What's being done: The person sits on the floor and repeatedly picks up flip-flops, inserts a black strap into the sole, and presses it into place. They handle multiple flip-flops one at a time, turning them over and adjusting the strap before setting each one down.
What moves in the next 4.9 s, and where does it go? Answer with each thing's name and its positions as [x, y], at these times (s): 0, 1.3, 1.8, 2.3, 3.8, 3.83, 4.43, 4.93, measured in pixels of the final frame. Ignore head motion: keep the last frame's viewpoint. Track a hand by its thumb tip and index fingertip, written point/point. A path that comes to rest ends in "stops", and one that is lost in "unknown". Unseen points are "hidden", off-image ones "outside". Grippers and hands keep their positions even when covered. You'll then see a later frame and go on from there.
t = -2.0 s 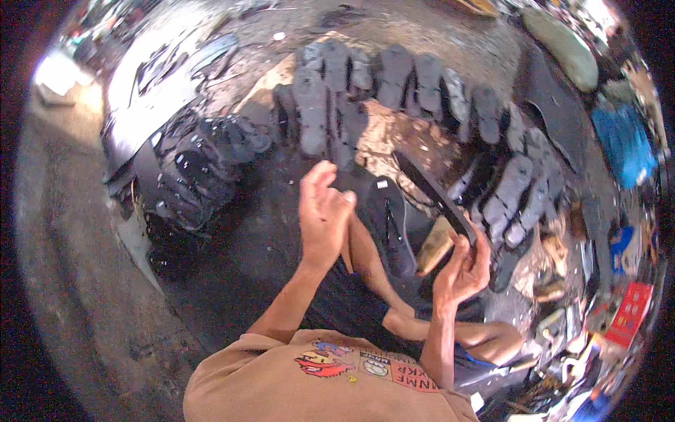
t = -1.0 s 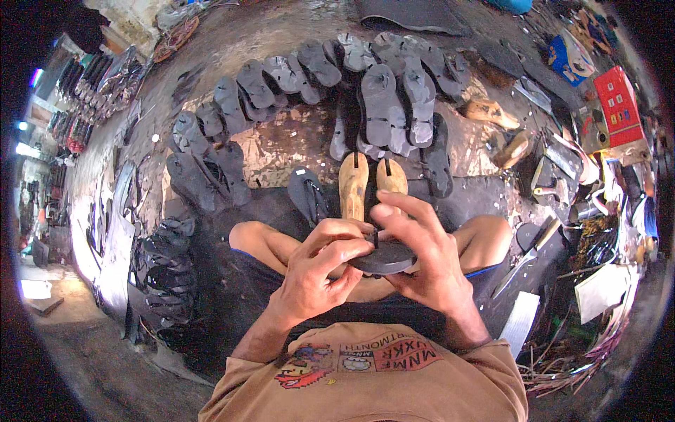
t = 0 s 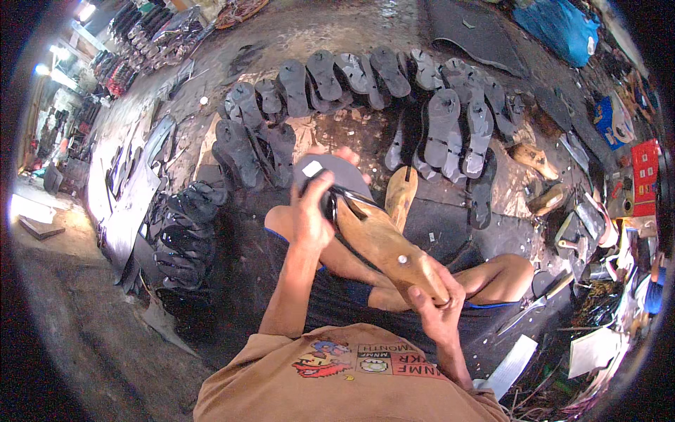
black flip-flop: [340, 195] [362, 221] [363, 216] [373, 251] [377, 209] [377, 208] [376, 215] [223, 190]
wooden shoe last: [386, 248] [381, 246] [357, 233] [349, 265] [388, 225] [387, 224] [444, 215] [444, 215]
left hand: [330, 174]/[323, 149] [355, 188]/[358, 169] [347, 230]/[363, 233] [318, 240]/[363, 249] [352, 239]/[388, 229] [355, 236]/[392, 229] [357, 242]/[395, 246] [251, 240]/[239, 233]
right hand: [412, 289]/[419, 258] [389, 292]/[408, 260] [352, 294]/[366, 257] [385, 273]/[382, 295] [373, 294]/[417, 232] [375, 288]/[423, 232] [434, 236]/[461, 197] [363, 240]/[382, 189]

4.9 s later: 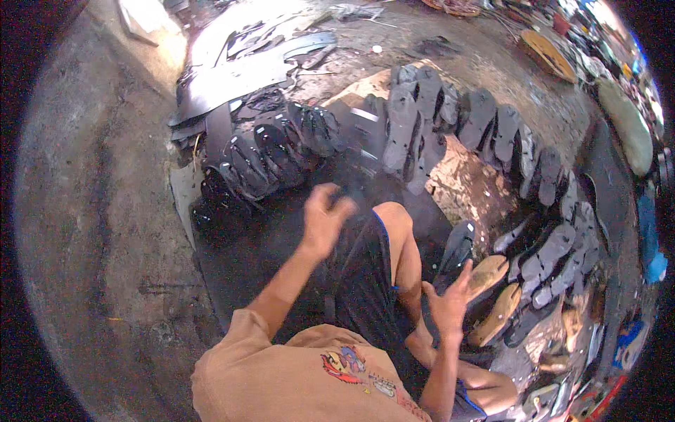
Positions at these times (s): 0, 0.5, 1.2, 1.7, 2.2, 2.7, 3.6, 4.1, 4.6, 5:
black flip-flop: [456, 253] [465, 245] [486, 338] [461, 268] [443, 206] [455, 266] [484, 307] [475, 310] [500, 275] [455, 205]
wooden shoe last: [484, 277] [484, 277] [484, 277] [484, 277] [460, 307] [463, 286] [464, 316] [479, 327] [495, 288] [435, 305]
left hand: [350, 209]/[341, 193] [405, 219]/[402, 189] [475, 337]/[494, 343] [461, 264]/[474, 243] [457, 182]/[459, 152] [467, 236]/[475, 220] [471, 341]/[472, 298] [453, 315]/[452, 309] [460, 289]/[463, 299] [427, 216]/[425, 205]
right hand: [434, 283]/[482, 259] [438, 289]/[486, 269] [478, 348]/[510, 339] [466, 288]/[489, 286] [441, 353]/[474, 325] [443, 322]/[472, 301] [448, 331]/[449, 314] [457, 361]/[460, 326] [447, 318]/[509, 311] [423, 331]/[467, 311]

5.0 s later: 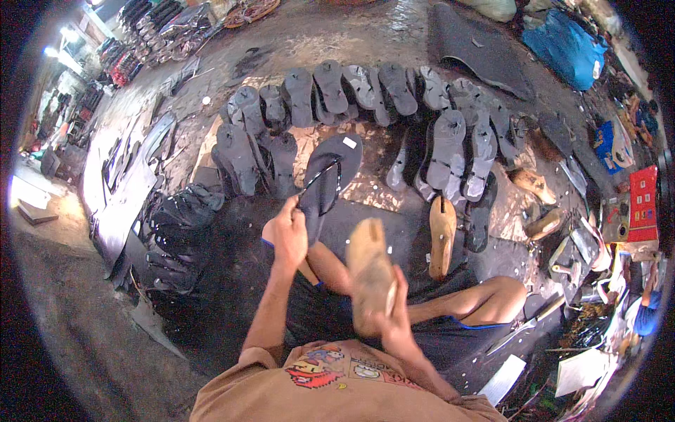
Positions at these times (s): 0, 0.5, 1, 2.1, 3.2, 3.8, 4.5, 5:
black flip-flop: [328, 181] [374, 259] [168, 254] hidden hidden hidden hidden hidden
black flip-flop: [446, 150] [446, 150] [446, 150] [401, 280] [343, 220] [339, 215] [364, 255] [377, 259]
wooden shoe last: [442, 235] [442, 235] [442, 235] [442, 235] [443, 238] [375, 266] [354, 271] [370, 278]
wooden shoe last: [370, 274] [410, 223] stops
left hand: [306, 210]/[302, 202] [358, 291]/[348, 264] [179, 257]/[177, 261] [405, 298]/[421, 293] [321, 169]/[330, 154] [322, 193]/[331, 176] [326, 257]/[361, 258] [355, 298]/[363, 274]
right hand: [369, 305]/[401, 259] [383, 250]/[396, 225] [441, 182]/[446, 157] [422, 302]/[437, 277] [448, 258]/[454, 241] [387, 305]/[406, 274] [389, 281]/[376, 285] [387, 298]/[370, 288]

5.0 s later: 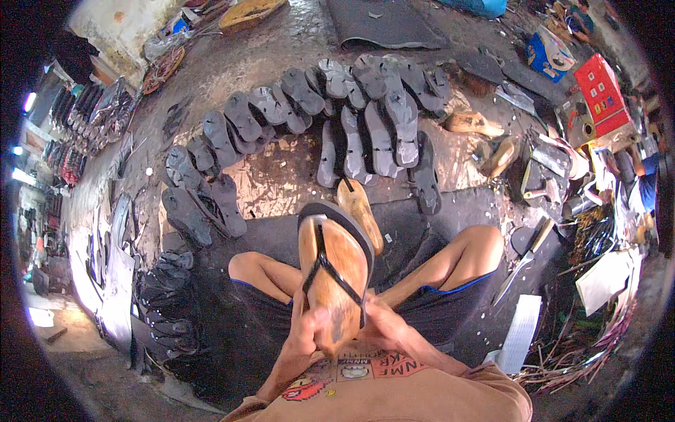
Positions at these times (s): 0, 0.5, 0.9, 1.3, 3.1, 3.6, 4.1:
black flip-flop: [340, 258] [340, 224] [311, 244] [318, 232] hidden hidden hidden
black flip-flop: [380, 139] [380, 139] [380, 139] [380, 139] [309, 190] [354, 263] [351, 269]
wooden shoe last: [333, 280] [359, 246] [326, 268] [330, 241] [375, 211] stops
left hand: [318, 304]/[324, 279] [328, 269]/[335, 261] [340, 291]/[361, 285] [305, 255]/[343, 243] [236, 272]/[208, 252] [344, 272]/[334, 242] [350, 286]/[325, 260]
right hand: [355, 293]/[338, 289] [351, 325]/[377, 242] [343, 346]/[365, 259] [337, 305]/[370, 237] [370, 211]/[367, 191] [371, 273]/[364, 245] [384, 289]/[371, 265]

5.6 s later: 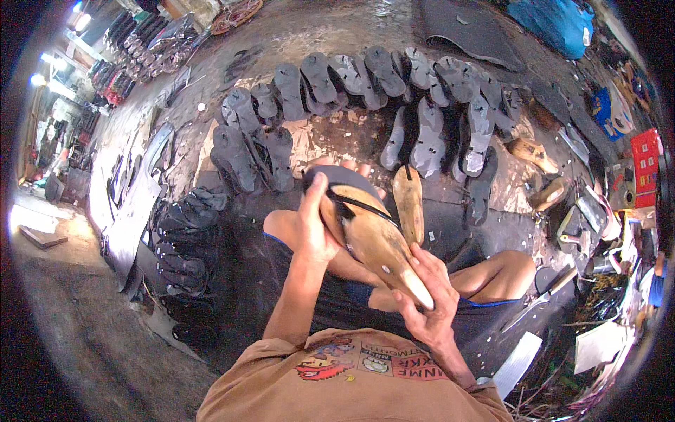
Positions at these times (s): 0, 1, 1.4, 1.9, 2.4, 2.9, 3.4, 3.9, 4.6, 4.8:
black flip-flop: [343, 198] [380, 251] [395, 207] [378, 231] [377, 202] [372, 211] [258, 183] [173, 315] hidden hidden
black flip-flop: [427, 137] [427, 137] [427, 137] [427, 137] [427, 137] [427, 137] [427, 137] [427, 137] [389, 279] [386, 272]
wooden shoe last: [377, 243] [349, 271] [387, 228] [397, 243] [386, 214] [440, 212] stops
left hand: [325, 180]/[333, 160] [330, 271]/[365, 264] [398, 239]/[386, 218] [370, 279]/[380, 277] [361, 218]/[398, 216] [343, 229]/[392, 244] [275, 247]/[258, 236] [180, 319]/[174, 327] [387, 285]/[388, 272] [388, 289]/[381, 278]
right hand: [401, 289]/[409, 258] [390, 297]/[376, 300] [399, 288]/[421, 249] [394, 327]/[430, 248] [382, 276]/[435, 219] [440, 219]/[470, 180] [409, 170]/[428, 146] [478, 152]/[486, 147] [413, 277]/[409, 249] [407, 279]/[408, 253]

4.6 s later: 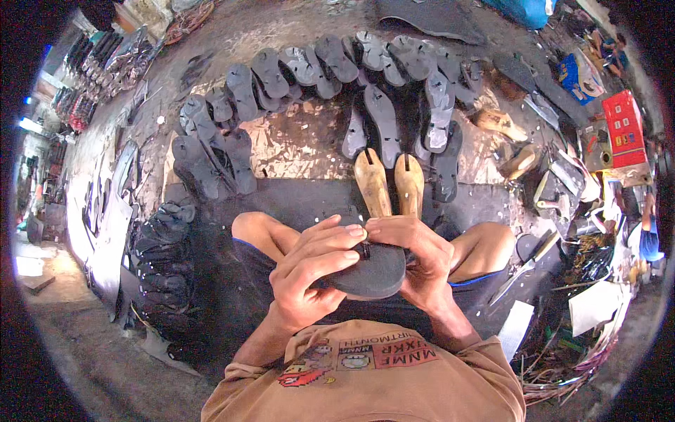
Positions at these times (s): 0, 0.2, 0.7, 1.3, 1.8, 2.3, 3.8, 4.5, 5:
black flip-flop: [364, 264] [360, 257] [330, 230] [275, 179] [315, 213] [355, 221] [341, 213] [307, 197] [177, 214]
wooden shoe last: [372, 184] [372, 184] [372, 184] [337, 233] [327, 217] [334, 236] [359, 216] [359, 196] [359, 196]
left hand: [357, 271]/[353, 257] [357, 275]/[346, 265] [322, 226]/[319, 205] [249, 158]/[238, 134] [291, 185]/[296, 162] [294, 241]/[336, 237] [353, 254]/[366, 239] [299, 237]/[274, 209] [199, 253]/[193, 252]
right hand: [384, 259]/[374, 231] [378, 262]/[374, 235] [361, 229]/[369, 198] [372, 279]/[367, 233] [345, 263]/[352, 224] [367, 249]/[361, 266] [354, 291]/[380, 219] [354, 219]/[374, 170] [377, 157]/[398, 135]

